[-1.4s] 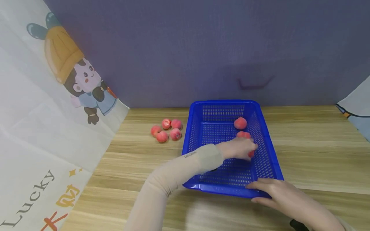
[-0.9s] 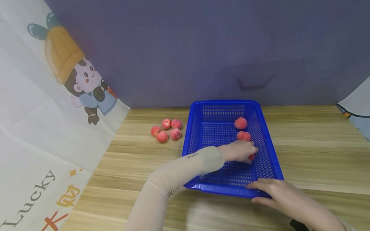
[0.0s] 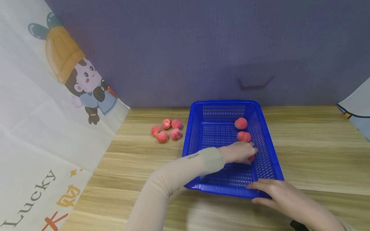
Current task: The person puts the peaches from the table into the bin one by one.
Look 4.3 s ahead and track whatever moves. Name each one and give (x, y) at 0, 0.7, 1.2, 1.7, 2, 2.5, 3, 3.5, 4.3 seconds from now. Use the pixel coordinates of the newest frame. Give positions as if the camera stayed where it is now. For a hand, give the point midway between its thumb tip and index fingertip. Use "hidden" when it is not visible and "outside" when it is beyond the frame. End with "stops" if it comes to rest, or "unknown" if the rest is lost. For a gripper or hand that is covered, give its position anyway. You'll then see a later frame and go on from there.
left hand: (256, 161) (257, 160) (256, 155) (250, 151) (244, 147) (232, 140) (218, 135) (202, 128) (176, 127)

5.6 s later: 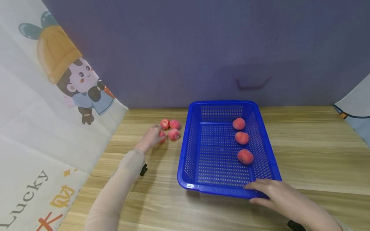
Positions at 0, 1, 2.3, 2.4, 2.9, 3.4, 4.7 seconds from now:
red peach: (161, 137) (162, 136) (169, 126) (170, 125) (180, 121) (194, 119) (235, 134)
left hand: (165, 134) (166, 136) (175, 126) (176, 125) (185, 122) (198, 120) (240, 136)

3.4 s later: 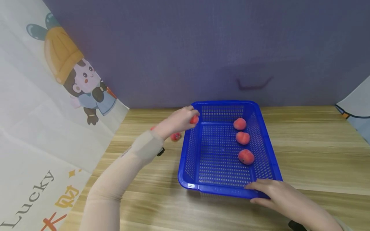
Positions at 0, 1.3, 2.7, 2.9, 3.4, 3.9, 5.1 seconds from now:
red peach: (194, 119) (235, 134) (251, 164) (251, 167) (252, 173) (250, 177) (248, 177)
left hand: (198, 120) (240, 137) (257, 171) (257, 174) (257, 181) (256, 186) (255, 185)

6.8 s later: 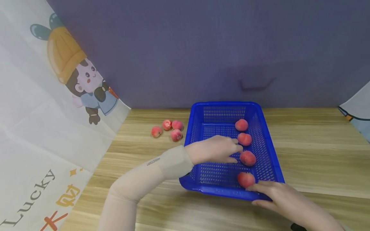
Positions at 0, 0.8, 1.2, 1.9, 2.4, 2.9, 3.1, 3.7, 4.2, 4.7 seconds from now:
left hand: (241, 159) (213, 131) (193, 121) (171, 118) (166, 120) (163, 125) (162, 126) (162, 129) stops

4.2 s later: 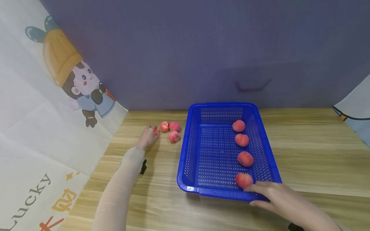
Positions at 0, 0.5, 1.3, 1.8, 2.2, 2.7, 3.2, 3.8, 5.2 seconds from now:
red peach: (155, 132) (155, 132) (155, 127) (157, 120) (165, 114) (181, 108) (199, 109) (219, 108) hidden
left hand: (158, 131) (158, 132) (159, 125) (162, 120) (169, 114) (185, 110) (204, 110) (222, 110) (224, 126)
right hand: (250, 199) (250, 199) (250, 200) (250, 199) (250, 199) (250, 198) (249, 197) (255, 187) (244, 202)

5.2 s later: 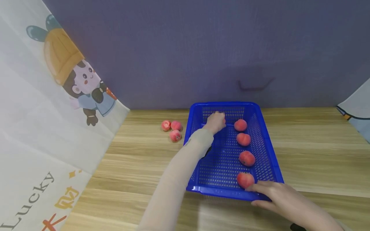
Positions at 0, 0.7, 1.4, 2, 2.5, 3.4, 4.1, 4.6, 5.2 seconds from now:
left hand: (227, 124) (226, 126) (225, 123) (227, 120) (232, 114) (238, 116) (237, 122) (228, 127) (206, 127)
right hand: (251, 199) (249, 198) (253, 187) stops

